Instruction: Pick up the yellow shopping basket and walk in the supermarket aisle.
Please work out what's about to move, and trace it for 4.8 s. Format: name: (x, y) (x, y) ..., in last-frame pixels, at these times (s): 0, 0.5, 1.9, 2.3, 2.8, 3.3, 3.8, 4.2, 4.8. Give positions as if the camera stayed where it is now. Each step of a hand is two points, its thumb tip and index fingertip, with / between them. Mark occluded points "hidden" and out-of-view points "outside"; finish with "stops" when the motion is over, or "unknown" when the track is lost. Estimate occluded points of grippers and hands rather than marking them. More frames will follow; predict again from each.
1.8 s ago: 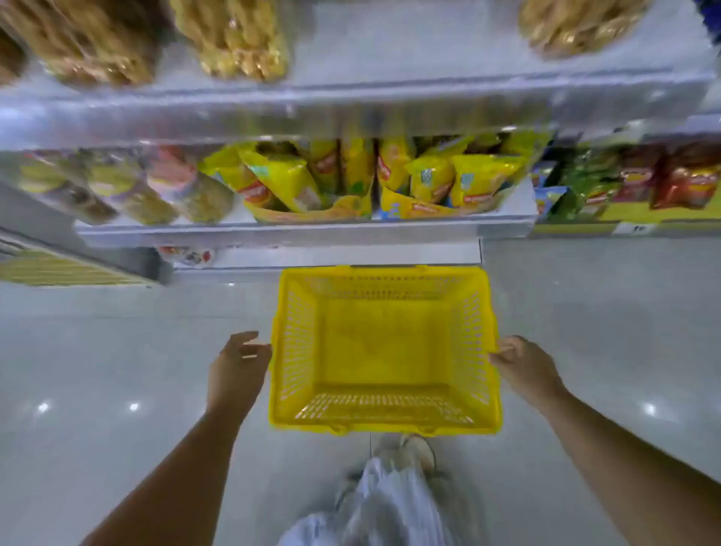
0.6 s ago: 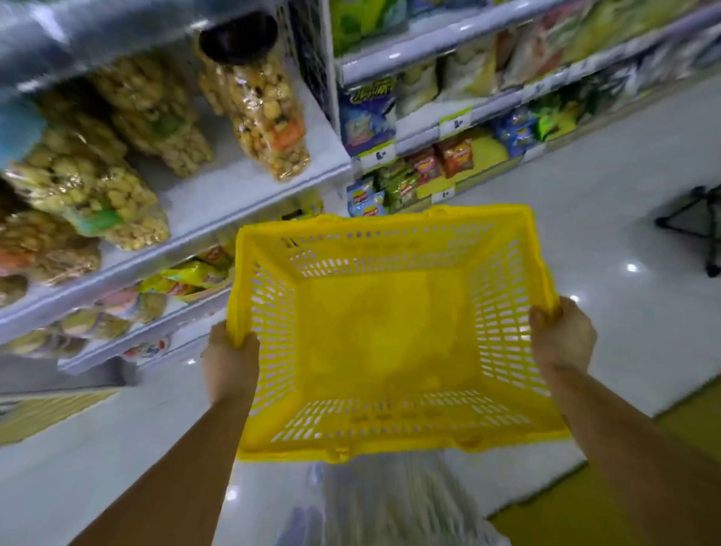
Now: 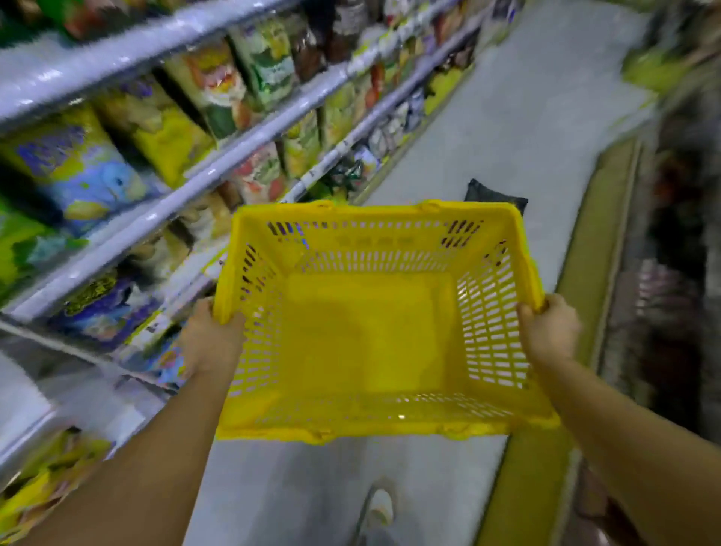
yellow shopping basket: (377, 323) (455, 170) (610, 33) (639, 26) (636, 34) (571, 117) (555, 156) (558, 157) (589, 127)
left hand: (235, 312)/(220, 310) (353, 126)/(343, 122) (545, 0)/outside outside (585, 5)/(573, 2) (539, 91)/(534, 89) (527, 133)/(523, 132) (538, 134)/(534, 126) (658, 112)/(663, 109)
right hand: (524, 305)/(531, 309) (585, 188)/(589, 193) (701, 42)/(705, 50) (720, 31)/outside (709, 40)/(711, 45) (621, 133)/(625, 138) (597, 172)/(606, 173) (597, 176)/(605, 177) (664, 118)/(666, 117)

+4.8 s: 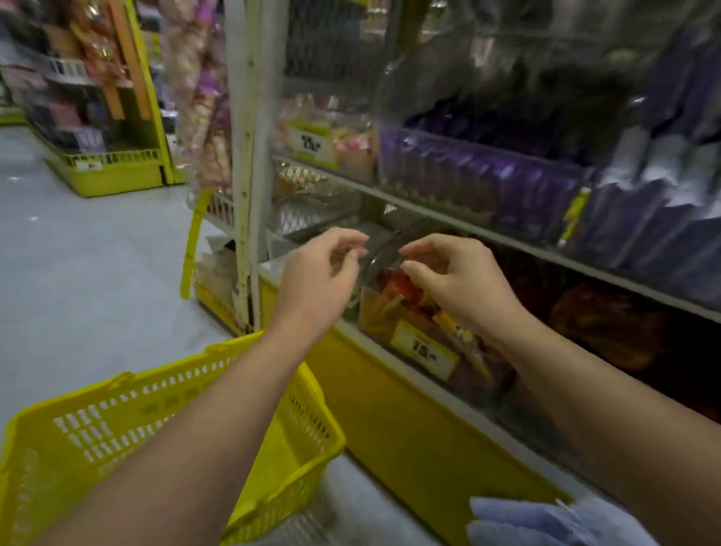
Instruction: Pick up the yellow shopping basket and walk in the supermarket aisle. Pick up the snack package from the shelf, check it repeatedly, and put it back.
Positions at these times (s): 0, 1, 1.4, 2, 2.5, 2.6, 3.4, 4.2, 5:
purple and white seaweed roll packet: hidden (605, 214) (612, 206) outside (538, 191) (484, 238) (438, 347) (432, 358) (460, 311)
left hand: (354, 253)/(370, 241) (577, 171)/(614, 135) (582, 169)/(623, 132) (625, 112)/(642, 129) (525, 208)/(537, 198) (479, 260)/(482, 234) (423, 307)/(430, 309) (411, 293)/(424, 308) (431, 339)/(427, 309)
right hand: (402, 261)/(396, 253) (611, 176)/(589, 170) (607, 163)/(597, 170) outside (638, 242)/(609, 252) (572, 258)/(551, 254) (460, 313)/(453, 315) (469, 314)/(446, 314) (481, 309)/(443, 308)

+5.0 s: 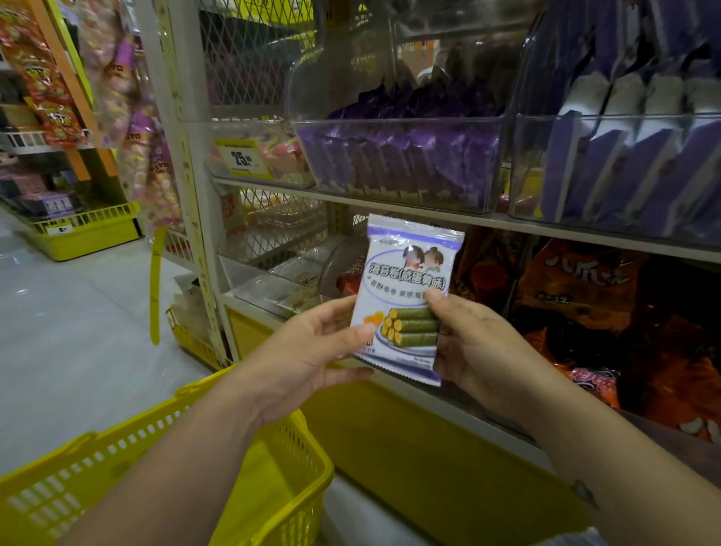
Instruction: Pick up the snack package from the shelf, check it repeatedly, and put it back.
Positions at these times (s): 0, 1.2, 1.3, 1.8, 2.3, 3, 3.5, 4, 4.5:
purple and white seaweed roll packet: (406, 298) (408, 296) (407, 289) (371, 290) (358, 303) (377, 319) (381, 315) (390, 328) (387, 340)
left hand: (372, 334)/(376, 303) (389, 346)/(402, 295) (386, 331)/(395, 282) (326, 307)/(340, 271) (298, 290)/(314, 281) (332, 317)/(338, 302) (365, 333)/(347, 299) (388, 331)/(370, 278) (368, 338)/(373, 288)
right hand: (425, 291)/(391, 299) (416, 286)/(386, 290) (421, 280)/(392, 285) (429, 288)/(420, 267) (412, 297)/(394, 280) (435, 296)/(416, 289) (423, 294)/(413, 283) (395, 311)/(438, 244) (384, 317)/(399, 265)

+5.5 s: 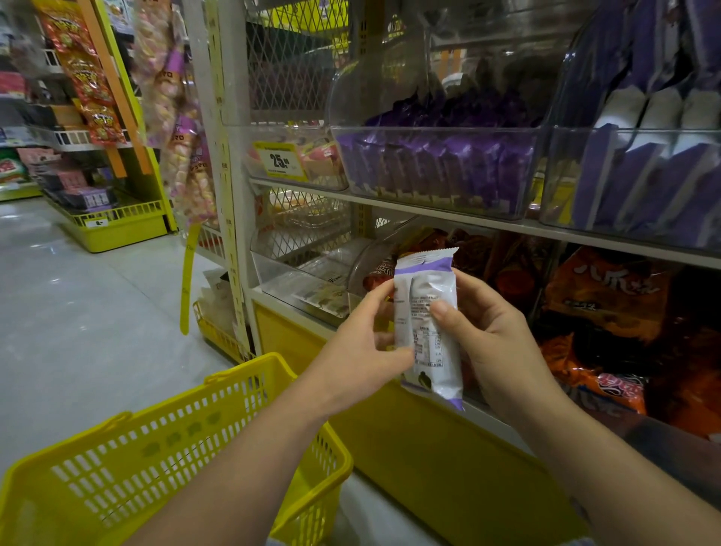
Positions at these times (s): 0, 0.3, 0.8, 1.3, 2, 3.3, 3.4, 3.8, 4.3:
purple and white seaweed roll packet: (428, 326) (433, 320) (552, 85) outside outside (579, 156) stops
purple and white seaweed roll packet: (604, 155) (604, 155) (604, 155) (604, 155) (604, 155) (628, 115) (651, 83) outside (492, 225)
left hand: (418, 352)/(416, 277) (433, 359)/(412, 259) (562, 92)/(527, 20) outside outside (597, 115)/(601, 130) (607, 104)/(615, 122) (631, 28)/(632, 69) (514, 254)/(491, 203)
right hand: (435, 309)/(429, 268) (459, 287)/(487, 236) (563, 114)/(594, 56) (624, 40)/(589, 43) (606, 129)/(567, 138) (645, 23)/(646, 29) outside outside (538, 248)/(580, 179)

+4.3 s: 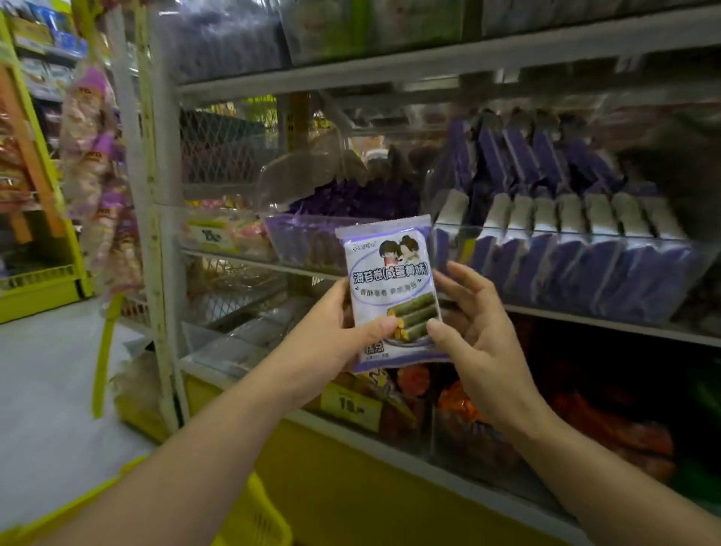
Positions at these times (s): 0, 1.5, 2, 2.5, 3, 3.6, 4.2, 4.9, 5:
purple and white seaweed roll packet: (393, 293) (376, 415) (373, 390) (384, 383) (368, 363) (375, 390) (361, 385) (346, 377) (348, 371)
left hand: (402, 321)/(387, 278) (343, 356)/(367, 369) (360, 383)/(368, 371) (348, 412)/(365, 380) (369, 390)/(366, 343) (359, 396)/(371, 358) (350, 387)/(350, 355) (312, 356)/(307, 328) (310, 350)/(297, 319)
right hand: (418, 315)/(439, 264) (404, 360)/(367, 367) (392, 381)/(365, 398) (406, 368)/(371, 381) (390, 363)/(375, 357) (380, 397)/(392, 357) (369, 412)/(375, 346) (403, 375)/(396, 374) (400, 371)/(396, 376)

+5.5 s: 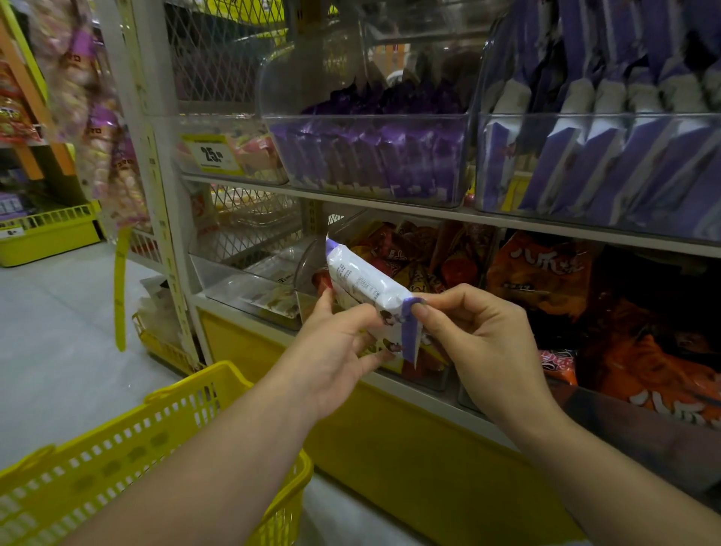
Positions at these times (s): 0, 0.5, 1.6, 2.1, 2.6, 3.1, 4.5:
purple and white seaweed roll packet: (372, 299) (368, 291) outside (580, 7) (545, 79) (558, 61) (559, 119)
purple and white seaweed roll packet: (561, 146) (561, 146) (561, 146) (561, 146) (561, 146) (561, 146) (578, 80)
left hand: (391, 328)/(357, 274) (357, 310)/(367, 288) outside outside (589, 28)/(552, 34) (582, 49)/(576, 23) (557, 94)/(557, 120)
right hand: (412, 308)/(411, 309) (422, 309)/(419, 315) (492, 119)/outside (587, 94)/(554, 95) (558, 122)/(524, 131) (563, 127)/(534, 134) outside

